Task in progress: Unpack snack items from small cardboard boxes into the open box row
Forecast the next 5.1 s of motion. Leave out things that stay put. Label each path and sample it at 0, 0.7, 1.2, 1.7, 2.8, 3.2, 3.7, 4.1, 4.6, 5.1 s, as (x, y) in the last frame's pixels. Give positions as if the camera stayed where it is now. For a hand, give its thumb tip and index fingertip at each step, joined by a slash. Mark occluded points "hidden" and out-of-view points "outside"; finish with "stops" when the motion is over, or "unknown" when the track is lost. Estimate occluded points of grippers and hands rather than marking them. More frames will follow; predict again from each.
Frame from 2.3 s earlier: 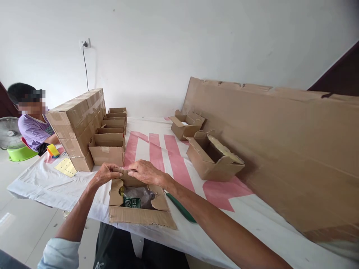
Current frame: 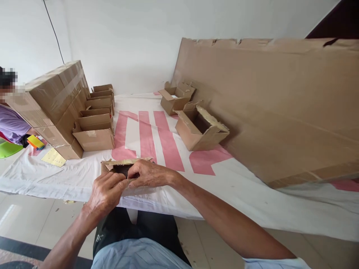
small open cardboard box: (128, 176) (129, 177) (128, 180) (127, 186) (130, 185) (129, 179) (129, 178) (131, 180) (130, 176) (127, 174)
left hand: (124, 183)/(131, 182) (122, 175)/(125, 181) (109, 167)/(113, 157) (110, 171)/(110, 170) (108, 165)/(114, 163) (107, 162)/(110, 167) (106, 157)/(110, 162) (115, 172)/(114, 157) (111, 189)/(117, 162) (110, 190)/(111, 160)
right hand: (130, 188)/(137, 187) (132, 182)/(139, 187) (137, 211)/(130, 198) (141, 179)/(133, 164) (144, 161)/(136, 160) (140, 153)/(139, 158) (138, 150)/(139, 154) (141, 153)/(143, 155) (134, 170)/(135, 152) (147, 163)/(140, 156)

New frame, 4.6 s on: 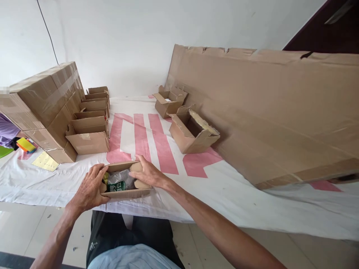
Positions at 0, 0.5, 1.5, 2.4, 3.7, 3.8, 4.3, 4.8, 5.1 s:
small open cardboard box: (125, 182) (123, 179) (120, 182) stops
green and clear snack bag: (119, 182) (119, 182) (119, 182) hidden (104, 148) (105, 149) (110, 140) (108, 127) (107, 133)
left hand: (106, 194)/(111, 166) (105, 196)/(105, 165) (106, 202)/(103, 167) (105, 201)/(94, 165) (94, 163)/(97, 156) (92, 159)/(96, 155) (93, 133)/(94, 121) (101, 133)/(103, 133) (105, 141)/(104, 137)
right hand: (129, 174)/(130, 156) (142, 168)/(135, 161) (133, 177)/(125, 180) unknown

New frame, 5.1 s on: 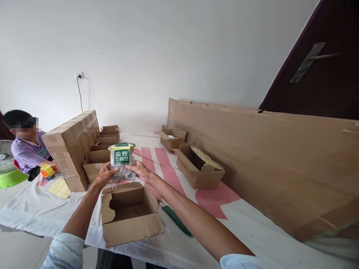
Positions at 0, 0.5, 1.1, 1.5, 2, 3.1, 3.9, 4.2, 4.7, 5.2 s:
green and clear snack bag: (122, 161) (120, 156) (121, 159) (120, 157) (116, 153) (102, 180) (105, 173) (107, 165) (108, 160) (106, 159)
left hand: (120, 168)/(118, 165) (119, 164)/(115, 160) (121, 174)/(116, 162) (119, 174)/(114, 161) (116, 170)/(112, 159) (108, 190)/(105, 193) (109, 179)/(105, 184) (111, 170)/(108, 175) (112, 165)/(109, 169) (110, 165)/(105, 168)
right hand: (124, 167)/(122, 162) (124, 163)/(123, 161) (128, 167)/(127, 164) (126, 167)/(125, 163) (124, 164)/(121, 157) (107, 178)/(106, 180) (175, 187)/(172, 186) stops

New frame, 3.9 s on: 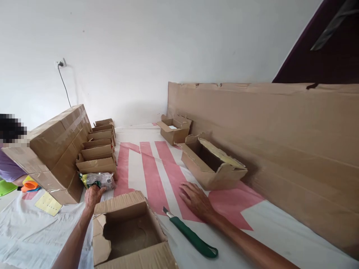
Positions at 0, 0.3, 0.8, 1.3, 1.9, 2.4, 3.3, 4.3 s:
green and clear snack bag: (99, 181) (100, 170) (100, 165) (99, 164) (99, 167) (99, 168) (101, 172) (101, 172)
left hand: (104, 187)/(100, 193) (106, 175)/(103, 181) (106, 169)/(103, 174) (104, 169)/(99, 174) (104, 167)/(100, 169) (106, 171)/(100, 172) outside/(115, 247) outside/(99, 237)
right hand: (181, 191)/(177, 188) (182, 190)/(177, 188) (183, 191)/(178, 188) (182, 191)/(178, 189) (182, 191)/(177, 189) (183, 192)/(178, 190) (185, 195)/(182, 195) (147, 237)/(145, 210)

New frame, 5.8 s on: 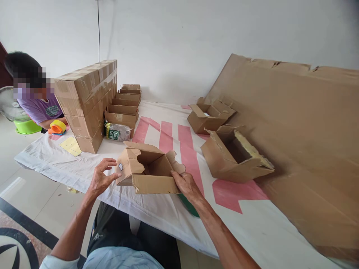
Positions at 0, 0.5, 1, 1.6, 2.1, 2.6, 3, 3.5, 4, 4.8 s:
small open cardboard box: (150, 170) (148, 173) (148, 172) (149, 171) (147, 172) (146, 173) (145, 174) (144, 174) (152, 169) (111, 160)
small white sticker: (120, 167) (117, 172) (117, 171) (117, 171) (111, 169) (69, 135) (72, 135) (74, 134) hidden hidden
left hand: (122, 173)/(118, 166) (119, 177)/(116, 172) (118, 176)/(116, 174) (117, 173)/(119, 173) (109, 171)/(109, 174) (69, 134)/(68, 136) (71, 133)/(71, 134) (74, 133)/(74, 133) unknown

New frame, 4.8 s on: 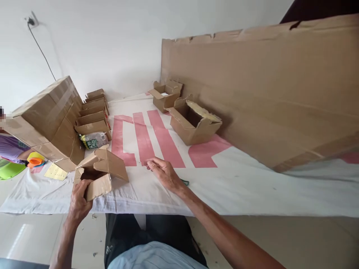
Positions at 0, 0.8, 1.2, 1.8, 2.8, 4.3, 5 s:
small open cardboard box: (100, 173) (105, 168) (112, 167) (114, 166) (101, 149) (92, 146) (89, 152)
left hand: (89, 195)/(94, 183) (96, 180)/(104, 177) (104, 181)/(111, 175) (112, 186)/(117, 177) (96, 160)/(99, 161) (95, 161)/(94, 149) (116, 204)/(118, 200)
right hand: (146, 163)/(144, 168) (147, 178)/(144, 182) (147, 178)/(145, 182) (147, 177)/(144, 182) (148, 176)/(145, 182) (146, 175)/(144, 180) (167, 176)/(165, 171)

